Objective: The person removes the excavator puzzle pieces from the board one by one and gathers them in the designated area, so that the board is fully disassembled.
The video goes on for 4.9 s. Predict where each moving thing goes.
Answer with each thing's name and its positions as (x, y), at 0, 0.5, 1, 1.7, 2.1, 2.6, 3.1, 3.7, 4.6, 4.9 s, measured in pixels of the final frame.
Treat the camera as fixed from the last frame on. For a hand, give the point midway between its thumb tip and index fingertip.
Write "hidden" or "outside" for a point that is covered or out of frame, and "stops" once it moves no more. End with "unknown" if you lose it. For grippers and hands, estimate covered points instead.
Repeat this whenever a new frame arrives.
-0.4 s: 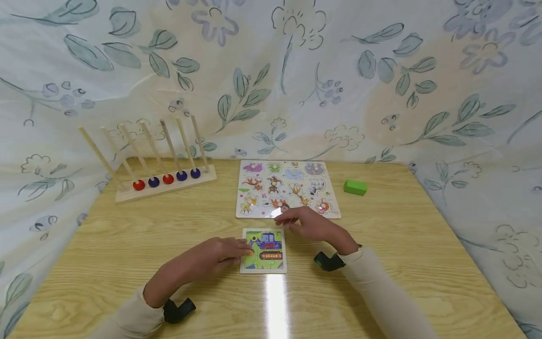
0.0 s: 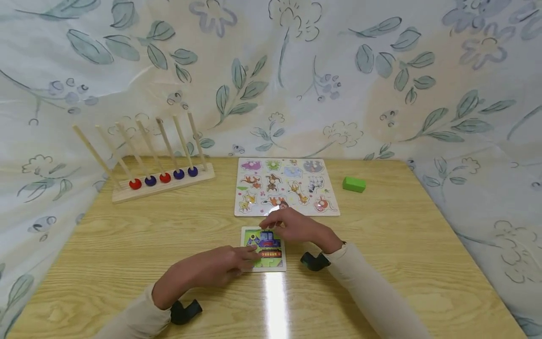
green puzzle piece with excavator arm: (252, 236) (252, 236) (252, 236) (250, 237) (250, 238) (251, 238) (252, 238) (255, 237) (283, 227) (293, 227)
right hand: (268, 229) (256, 231) (250, 232) (252, 234) (251, 235) (252, 240) (252, 241) (253, 236) (283, 221) (294, 222)

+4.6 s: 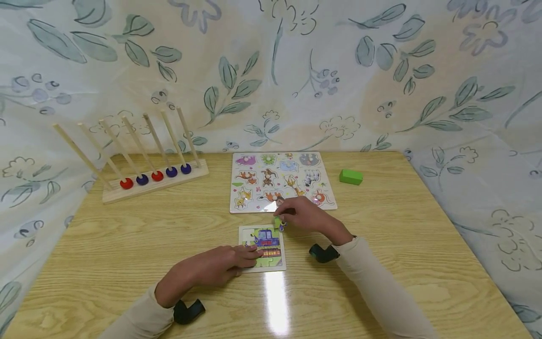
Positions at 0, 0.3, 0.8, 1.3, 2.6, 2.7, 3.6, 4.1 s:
green puzzle piece with excavator arm: (279, 223) (289, 223) (294, 226) (295, 227) hidden hidden hidden hidden
right hand: (279, 217) (290, 217) (294, 221) (296, 221) (264, 228) (262, 229) (254, 236) (255, 233)

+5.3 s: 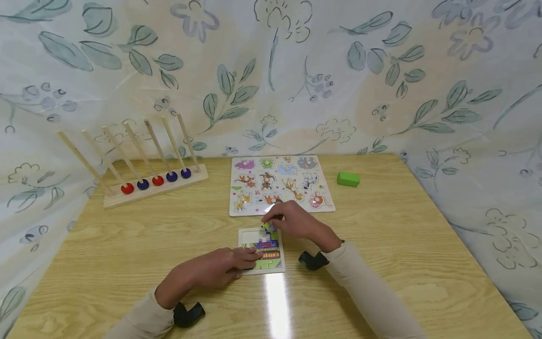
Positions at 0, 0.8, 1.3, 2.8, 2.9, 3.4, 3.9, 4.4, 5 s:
puzzle piece with blue cab window: (268, 227) (294, 225) (307, 225) hidden hidden hidden hidden hidden hidden
right hand: (267, 224) (294, 219) (306, 221) (284, 226) (281, 227) (271, 234) (267, 236) (267, 237) (268, 229)

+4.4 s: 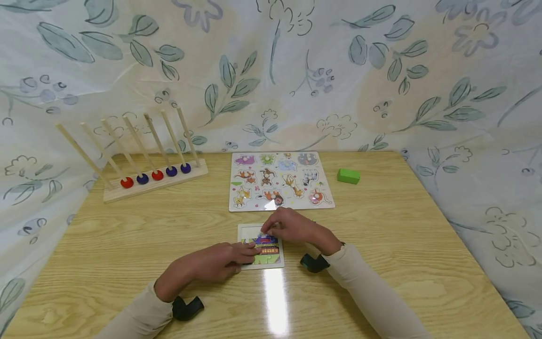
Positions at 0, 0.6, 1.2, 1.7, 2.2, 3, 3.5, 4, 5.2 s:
green puzzle piece with blue cab rear: (271, 234) (272, 232) (273, 232) (277, 230) (293, 227) (322, 224) (328, 227) stops
left hand: (250, 265) (251, 265) (251, 266) (251, 266) (251, 266) (251, 266) (252, 266) (253, 274) (250, 251)
right hand: (267, 234) (268, 226) (269, 232) (276, 225) (292, 219) (322, 219) (327, 221) (323, 218) (268, 241)

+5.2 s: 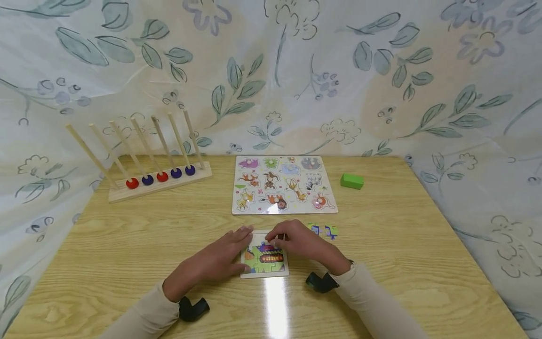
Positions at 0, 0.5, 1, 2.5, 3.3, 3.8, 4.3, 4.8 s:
puzzle piece with orange excavator bucket: (252, 253) (252, 253) (252, 253) (266, 244) (293, 242) (298, 243) stops
right hand: (270, 243) (258, 249) (256, 253) (270, 239) (294, 237) (300, 240) (302, 240) (297, 238)

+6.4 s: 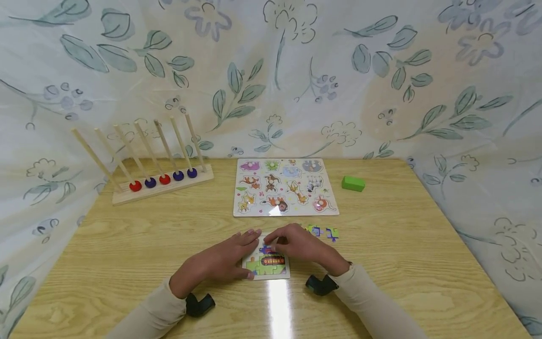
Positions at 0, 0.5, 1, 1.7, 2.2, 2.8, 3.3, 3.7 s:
puzzle piece with excavator body and track: (266, 255) (266, 255) (266, 255) (266, 255) (269, 250) (290, 243) (301, 245) (315, 244)
right hand: (269, 247) (268, 247) (268, 246) (265, 251) (268, 243) (286, 234) (302, 236) (316, 236)

